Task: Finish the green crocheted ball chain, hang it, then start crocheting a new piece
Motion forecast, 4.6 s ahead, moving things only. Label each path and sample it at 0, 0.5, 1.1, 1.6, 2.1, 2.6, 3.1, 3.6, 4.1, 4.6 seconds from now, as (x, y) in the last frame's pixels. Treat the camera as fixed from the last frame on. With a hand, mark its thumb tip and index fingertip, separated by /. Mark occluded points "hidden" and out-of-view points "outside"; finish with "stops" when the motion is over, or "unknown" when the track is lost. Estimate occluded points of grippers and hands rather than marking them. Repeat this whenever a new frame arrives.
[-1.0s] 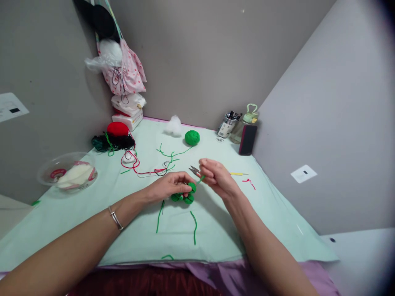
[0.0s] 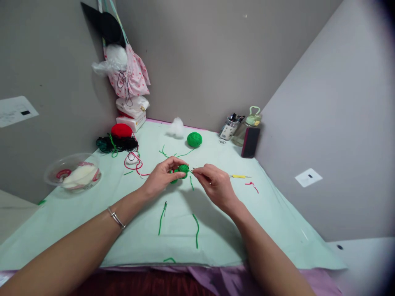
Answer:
green crocheted ball chain: (181, 173) (182, 172) (182, 174) (181, 173) (182, 173) (182, 176) (188, 189) (187, 187) (185, 195) (186, 198)
left hand: (187, 174)/(187, 166) (187, 177)/(187, 168) (189, 179)/(186, 172) (189, 179)/(184, 171) (190, 178)/(187, 170) (191, 182)/(188, 171) (196, 186)/(192, 183) (195, 180)/(193, 180) (195, 187)/(194, 183) (194, 184)/(197, 186)
right hand: (196, 173)/(192, 177) (196, 176)/(191, 180) (191, 176)/(191, 180) (194, 178)/(188, 177) (190, 177)/(190, 178) (194, 177)/(191, 174) (195, 171)/(196, 176) (195, 170)/(197, 173) (204, 163)/(207, 168) (202, 162)/(207, 169)

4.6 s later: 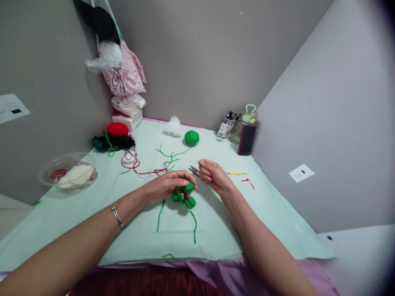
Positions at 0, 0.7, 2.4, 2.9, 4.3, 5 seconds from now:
green crocheted ball chain: (184, 195) (175, 172) hidden (173, 178) (180, 170) (180, 176)
orange thread snips: (196, 171) (194, 170) (197, 171) (192, 164) (185, 174) (184, 173)
left hand: (191, 181)/(195, 183) (181, 164)/(183, 160) unknown
right hand: (199, 160)/(204, 167) (193, 166)/(190, 169) (202, 175)/(198, 175) (194, 165)/(187, 172) (184, 171)/(185, 181) (186, 170)/(185, 181)

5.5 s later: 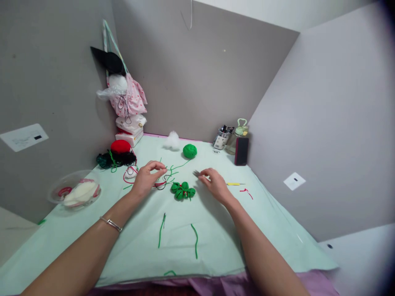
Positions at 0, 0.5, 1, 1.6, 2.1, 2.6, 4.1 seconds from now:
green crocheted ball chain: (183, 191) (181, 185) (180, 183) (183, 186) (181, 186) (183, 191) (194, 176)
left hand: (167, 169)/(165, 169) (183, 190)/(184, 179) (181, 176)/(185, 178) (183, 186)/(188, 176) (180, 179)/(184, 175) (181, 177)/(185, 176) (185, 185)/(185, 178)
right hand: (201, 178)/(199, 177) (188, 185)/(186, 184) (195, 181)/(192, 184) (196, 173)/(188, 175) (188, 179)/(190, 170) (189, 180)/(188, 179) (203, 160)/(205, 157)

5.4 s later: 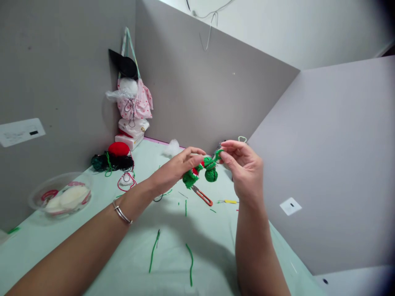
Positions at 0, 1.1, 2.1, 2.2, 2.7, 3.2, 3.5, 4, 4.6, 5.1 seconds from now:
green crocheted ball chain: (202, 170) (211, 175) (210, 173) hidden hidden (187, 182) (175, 172) hidden (184, 50) (189, 36)
left hand: (205, 158)/(208, 157) (206, 183)/(208, 171) (206, 176)/(205, 164) (206, 178)/(206, 163) (203, 178)/(202, 166) (201, 165)/(200, 165) (194, 157)/(193, 159) (176, 141)/(174, 146) (161, 131)/(161, 135) (168, 140)/(167, 146)
right hand: (220, 152)/(221, 145) (222, 152)/(224, 145) (221, 150)/(224, 144) (223, 149)/(227, 143) (229, 147)/(232, 142) (201, 161)/(203, 154) (190, 160)/(191, 155) (184, 146)/(183, 146) (195, 65)/(195, 66) (198, 35)/(198, 31)

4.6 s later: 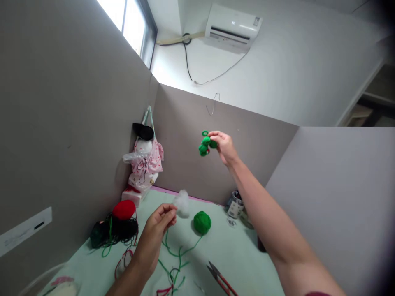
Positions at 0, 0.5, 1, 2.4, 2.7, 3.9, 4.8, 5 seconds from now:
green crocheted ball chain: (207, 144) (203, 113) hidden (202, 119) (209, 126) stops
orange thread snips: (222, 280) (222, 280) (222, 280) (222, 280) (222, 280) (212, 267) (218, 276) (218, 277)
left hand: (178, 209)/(176, 210) (183, 212)/(180, 217) (182, 213)/(181, 217) (183, 216)/(182, 219) (184, 217)/(182, 220) (188, 229)/(185, 226) (154, 270)/(161, 254) (135, 269)/(146, 251)
right hand: (209, 137)/(208, 137) (206, 109)/(207, 107) unknown

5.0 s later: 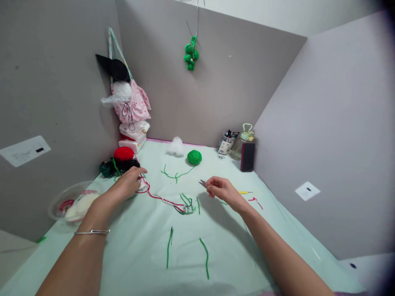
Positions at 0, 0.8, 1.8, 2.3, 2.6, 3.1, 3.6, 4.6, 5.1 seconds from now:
orange thread snips: (206, 185) (213, 191) (213, 191) (208, 188) hidden hidden hidden (209, 190) (209, 190)
green yarn ball: (194, 157) (194, 157) (194, 157) (194, 157) (194, 157) (194, 157) hidden (192, 157) (173, 159)
bunch of yarn scraps: (187, 205) (213, 205) (255, 205) (255, 205) (255, 205) (255, 205) hidden hidden hidden
green yarn strand: (207, 257) (207, 257) (226, 231) (245, 226) (245, 226) (245, 226) (245, 226) (245, 226) hidden
metal yarn needle: hidden hidden hidden hidden (182, 176) (169, 156) (142, 96) hidden hidden
left hand: (140, 183)/(147, 175) (149, 183)/(149, 182) (160, 191)/(158, 195) (181, 193)/(183, 189) (178, 182)/(178, 180) (163, 167)/(164, 170) (155, 165)/(156, 164) (169, 177)/(170, 177) (182, 183)/(179, 167)
right hand: (209, 187)/(206, 188) (210, 220)/(210, 226) (236, 229)/(235, 238) (212, 190)/(211, 194) (188, 179)/(185, 182) (169, 155)/(170, 159) (141, 100)/(140, 101) (185, 150)/(186, 147) (173, 157)/(165, 152)

